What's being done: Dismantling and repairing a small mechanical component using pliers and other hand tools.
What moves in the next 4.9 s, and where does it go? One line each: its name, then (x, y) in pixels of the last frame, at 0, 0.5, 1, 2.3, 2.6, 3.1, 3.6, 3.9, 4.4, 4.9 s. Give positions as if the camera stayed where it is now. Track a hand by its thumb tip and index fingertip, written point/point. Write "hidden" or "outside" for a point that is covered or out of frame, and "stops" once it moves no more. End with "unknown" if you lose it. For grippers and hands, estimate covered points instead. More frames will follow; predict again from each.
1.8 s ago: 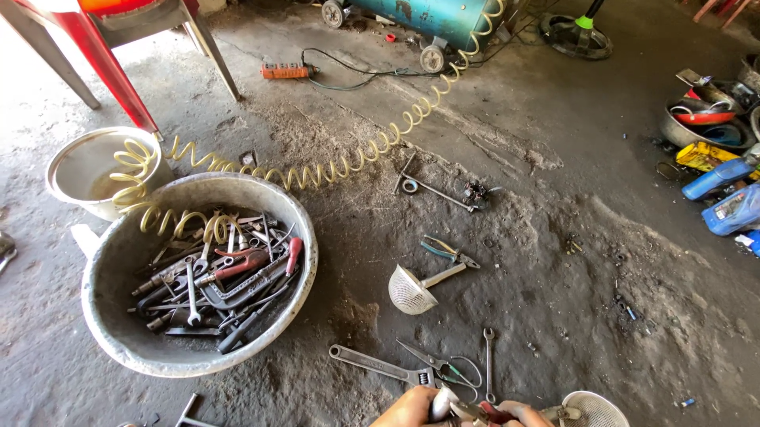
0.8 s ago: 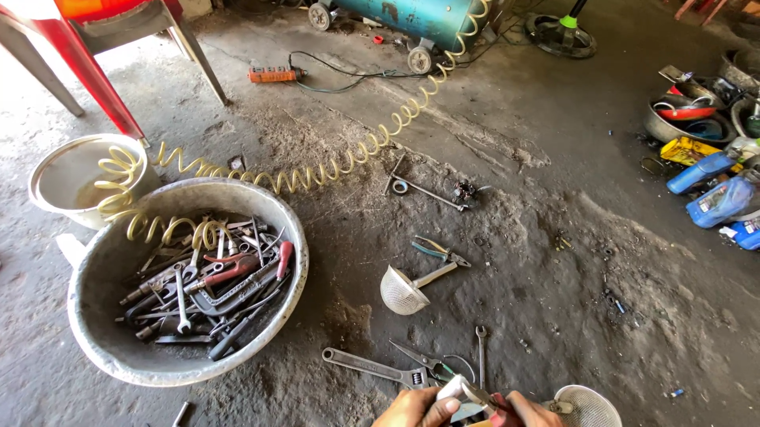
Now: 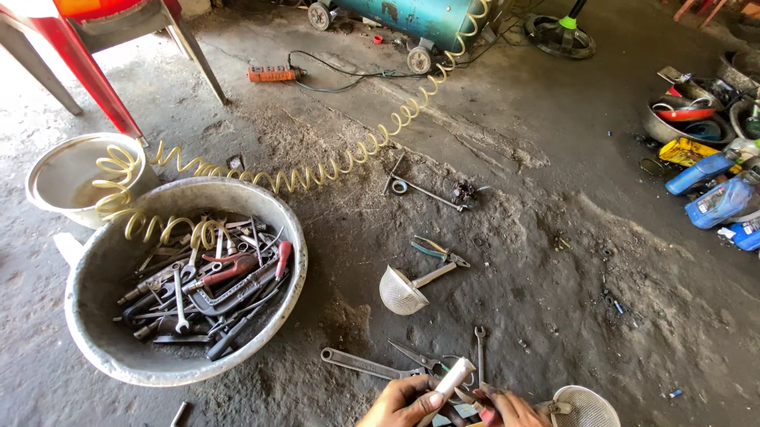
bent silver sheet-metal piece: (451, 382) (454, 380) (454, 376) (465, 382) (463, 379) (465, 389) (465, 389) (467, 388) (465, 382) (468, 376)
red-handled pliers: (481, 407) (478, 411) (478, 412) (488, 418) (486, 415) (486, 420) (487, 423) (490, 424) (490, 419) (493, 411)
left hand: (440, 393)/(450, 399) (441, 394)/(449, 397) (439, 390)/(447, 399) (453, 398)/(463, 399) (454, 398)/(460, 401) (450, 409)/(461, 413) (453, 411)/(458, 417) (454, 413)/(460, 414) (455, 408)/(456, 406) (462, 406)/(450, 378)
right hand: (493, 416)/(488, 382) (489, 418)/(482, 387) (480, 422)/(481, 394) outside/(481, 404) outside/(482, 405) outside/(490, 395) outside/(487, 398) outside/(490, 399) (492, 426)/(487, 407) (494, 423)/(495, 377)

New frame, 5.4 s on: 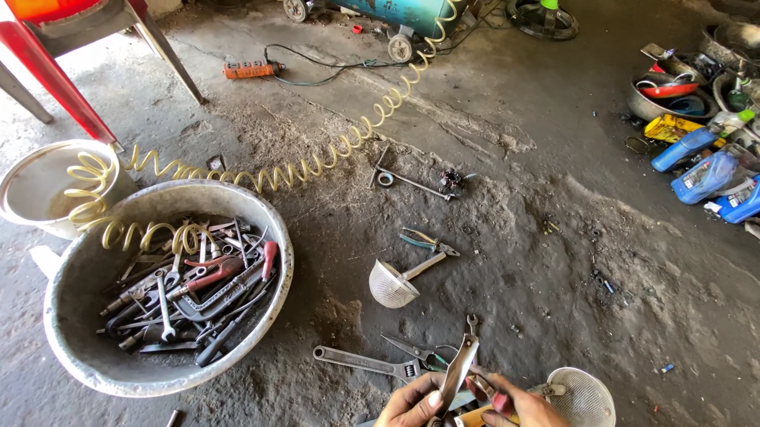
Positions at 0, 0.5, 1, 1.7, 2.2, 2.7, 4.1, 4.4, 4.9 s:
red-handled pliers: (493, 395) (493, 398) (492, 399) (486, 401) (478, 394) (476, 397) (481, 407) stops
left hand: (439, 392)/(458, 387) (444, 398)/(460, 387) (448, 397)/(459, 386) (447, 398)/(457, 392) (442, 396)/(429, 383) (438, 396)/(430, 390) (444, 404)/(435, 401) stops
right hand: (487, 415)/(485, 375) (492, 417)/(487, 385) (491, 416)/(491, 387) (489, 414)/(486, 385) (489, 407)/(487, 377) (487, 416)/(488, 382) (490, 423)/(486, 400) (484, 416)/(484, 401) outside/(485, 372)

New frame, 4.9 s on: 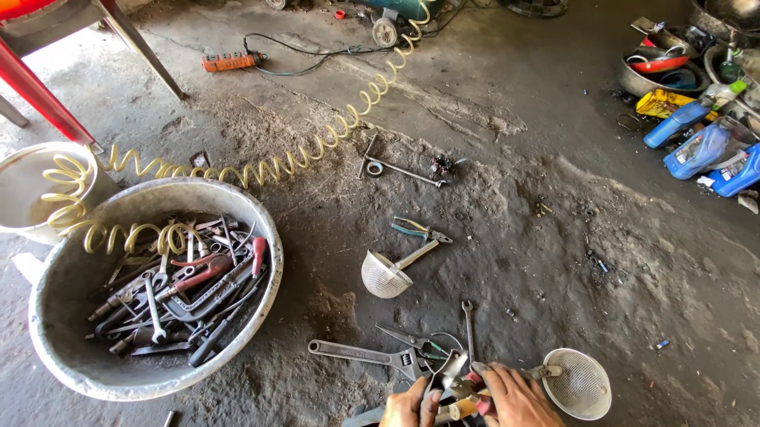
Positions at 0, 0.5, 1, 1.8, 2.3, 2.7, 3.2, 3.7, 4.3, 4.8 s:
bent silver sheet-metal piece: (446, 374) (442, 373) (441, 373) (425, 358) (438, 363) (438, 370) (446, 362) stops
red-handled pliers: (476, 395) (477, 391) (476, 390) (459, 383) (470, 389) (471, 397) (484, 406) (495, 402) (492, 400) (486, 395)
left hand: (436, 393)/(432, 390) (436, 391)/(428, 382) (435, 393)/(425, 385) (419, 377)/(421, 387) (427, 379)/(427, 398) (433, 385)/(426, 387) (438, 386)/(441, 410) (443, 387)/(449, 363) (444, 387)/(440, 367) (440, 385)/(432, 374)
right hand: (487, 415)/(480, 360) (487, 407)/(481, 370) (473, 397)/(482, 380) (461, 397)/(466, 375) (471, 406)/(475, 377) (472, 413)/(474, 386) (487, 417)/(485, 387) (500, 413)/(502, 381) (498, 409)/(504, 384) (483, 404)/(496, 379)

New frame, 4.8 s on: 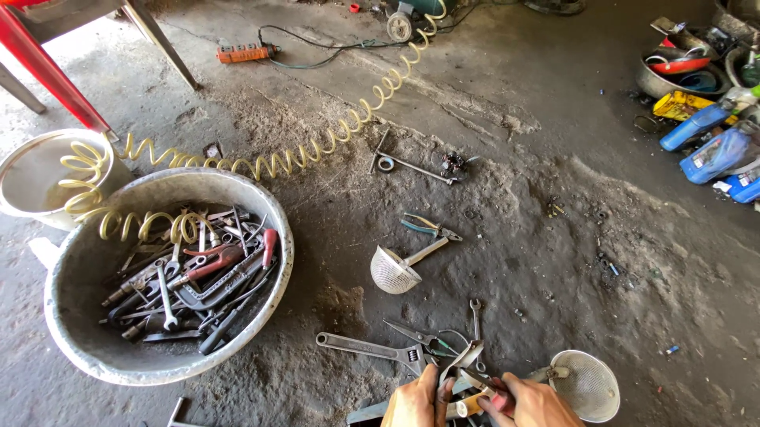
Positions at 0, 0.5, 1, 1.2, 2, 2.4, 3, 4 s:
bent silver sheet-metal piece: (458, 363) (453, 377) (453, 368) (454, 370) (453, 383) (458, 391) (466, 373) (469, 371)
red-handled pliers: (492, 394) (486, 402) (481, 392) (480, 393) (479, 402) (482, 399) (495, 398) (494, 396)
left hand: (449, 382)/(440, 371) (441, 390)/(430, 386) (445, 383)/(431, 383) (447, 383)/(435, 380) (439, 398)/(432, 385) (446, 405)/(431, 397) (459, 400)/(459, 384) (465, 395)/(455, 375)
right hand: (489, 403)/(503, 379) (485, 411)/(483, 395) (485, 405)/(488, 380) (485, 405)/(490, 375) (475, 407)/(475, 386) (484, 404)/(484, 387) (484, 405)/(486, 377) (486, 404)/(490, 380)

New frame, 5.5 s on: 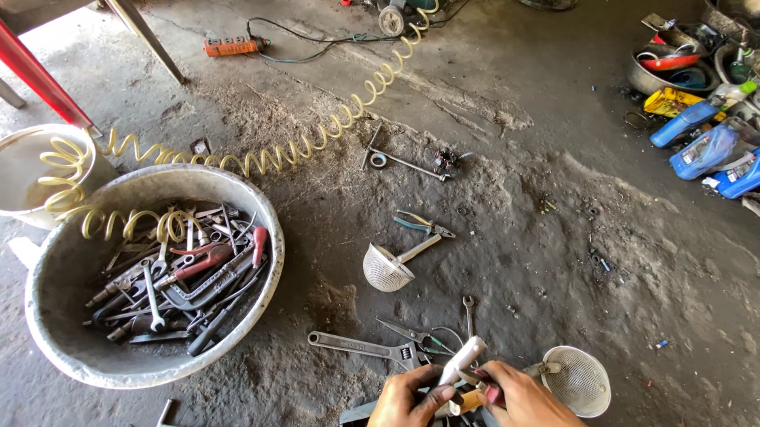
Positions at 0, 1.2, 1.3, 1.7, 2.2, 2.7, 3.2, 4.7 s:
bent silver sheet-metal piece: (461, 362) (452, 362) (452, 363) (458, 362) (460, 363) (459, 361) (455, 359) (445, 358)
red-handled pliers: (486, 388) (474, 387) (476, 386) (483, 394) (484, 392) (484, 390) (487, 392) (470, 381)
left hand: (451, 390)/(448, 375) (444, 391)/(436, 376) (443, 389)/(438, 376) (447, 388)/(448, 389) (451, 390)/(448, 386) (447, 388)/(448, 382) (441, 384)/(454, 389) (436, 381)/(440, 371)
right hand: (485, 396)/(483, 375) (470, 393)/(471, 372) (473, 391)/(474, 373) (479, 401)/(481, 385) (481, 398)/(488, 388) (481, 400)/(482, 384) (487, 399)/(482, 381) (474, 384)/(475, 369)

